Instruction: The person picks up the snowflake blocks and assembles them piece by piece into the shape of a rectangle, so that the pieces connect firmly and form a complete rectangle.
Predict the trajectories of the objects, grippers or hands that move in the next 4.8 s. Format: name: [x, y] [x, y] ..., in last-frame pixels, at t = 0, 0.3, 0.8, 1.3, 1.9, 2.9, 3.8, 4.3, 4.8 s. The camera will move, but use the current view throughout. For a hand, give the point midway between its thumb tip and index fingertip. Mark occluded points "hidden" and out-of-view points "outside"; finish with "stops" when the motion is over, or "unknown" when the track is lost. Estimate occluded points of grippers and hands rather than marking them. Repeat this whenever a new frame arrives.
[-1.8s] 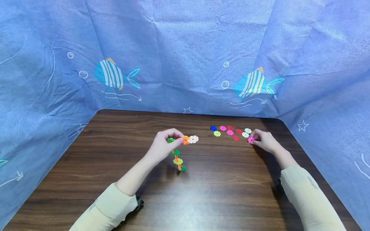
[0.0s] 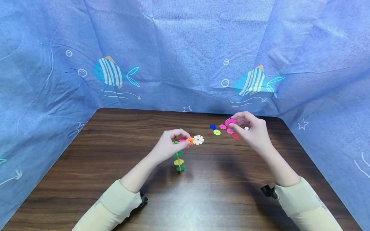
multicolored snowflake block assembly: [179, 155] [180, 154] [180, 154] [181, 154] [179, 154] [181, 152] [186, 150] [188, 152] [190, 153]
white snowflake block: [198, 140] [199, 140] [200, 140] [199, 142] [198, 143] [199, 139] [185, 138] [182, 136] [180, 138]
pink snowflake block: [231, 123] [220, 129] [211, 136] [208, 139] [207, 141] [208, 137] [190, 134] [184, 131] [180, 133]
left hand: [190, 142] [191, 142] [192, 141] [193, 142] [193, 141] [194, 139] [181, 141] [179, 141] [179, 137]
right hand: [232, 123] [222, 129] [213, 138] [210, 142] [209, 144] [210, 138] [227, 140] [235, 137] [237, 135]

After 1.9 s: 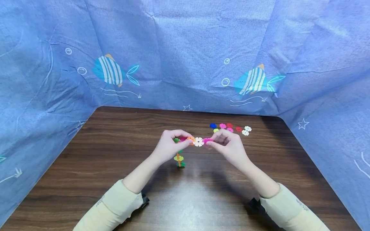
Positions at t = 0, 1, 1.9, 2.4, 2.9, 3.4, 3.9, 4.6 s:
multicolored snowflake block assembly: [179, 153] [181, 152] [186, 149] [188, 151] [190, 152] [191, 155] stops
white snowflake block: [198, 142] [200, 138] [185, 137] [182, 135] [180, 137] [179, 139] stops
pink snowflake block: [208, 140] [208, 137] [190, 134] [184, 130] [180, 132] [179, 134] stops
red snowflake block: [235, 136] [235, 136] [235, 136] [235, 136] [235, 136] [235, 136] [235, 136] [230, 130]
left hand: [193, 140] [194, 138] [181, 140] [179, 141] [179, 136] [179, 137] [178, 138] [180, 135]
right hand: [209, 143] [210, 137] [227, 140] [235, 136] [237, 135] [237, 136] [238, 137] [233, 131]

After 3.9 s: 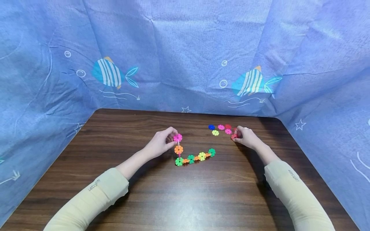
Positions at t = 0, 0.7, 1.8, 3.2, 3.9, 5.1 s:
multicolored snowflake block assembly: [191, 158] [192, 157] [193, 156] [195, 157] [196, 156] [198, 157]
white snowflake block: [179, 144] [180, 142] [182, 144] [185, 147] [186, 148] [188, 148]
pink snowflake block: [177, 138] [179, 137] [182, 140] [186, 143] stops
red snowflake block: [234, 137] [229, 131] [209, 133] [193, 143] stops
left hand: [177, 140] [179, 136] [181, 141] [184, 143] [186, 144] [187, 146]
right hand: [236, 138] [232, 132] [210, 132] [193, 142] [192, 141] [205, 138]

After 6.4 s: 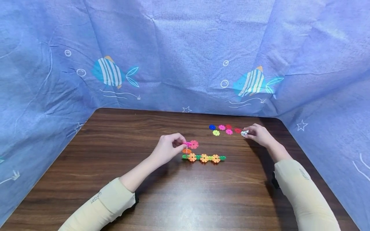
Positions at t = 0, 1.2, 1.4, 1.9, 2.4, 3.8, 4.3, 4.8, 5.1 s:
white snowflake block: [244, 134] [245, 135] [243, 134] [236, 127] [229, 125] [201, 144] stops
right hand: [246, 133] [248, 134] [247, 133] [238, 126] [231, 124] [203, 145] stops

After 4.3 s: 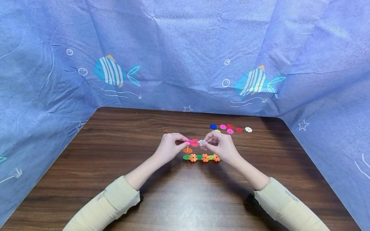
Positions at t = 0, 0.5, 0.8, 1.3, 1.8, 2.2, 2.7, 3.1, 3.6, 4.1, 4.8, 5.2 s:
right hand: [204, 144] [204, 145] [205, 144] [217, 139] [237, 131] [247, 127] [251, 127] [250, 130] [250, 131] [249, 135] [245, 135] [243, 129]

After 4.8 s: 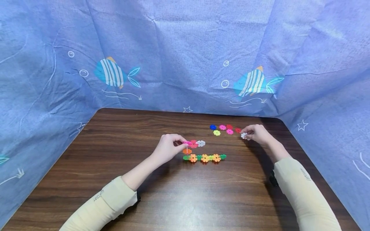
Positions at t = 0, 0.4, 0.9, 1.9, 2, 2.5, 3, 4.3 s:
white snowflake block: [244, 135] [241, 131] [233, 127] [212, 140] [210, 141] [209, 142] [209, 142] [205, 144]
left hand: [188, 146] [188, 146] [188, 145] [188, 145] [188, 145] [188, 145] [192, 144] [197, 146]
right hand: [245, 136] [242, 130] [234, 128] [211, 139] [210, 140] [208, 141] stops

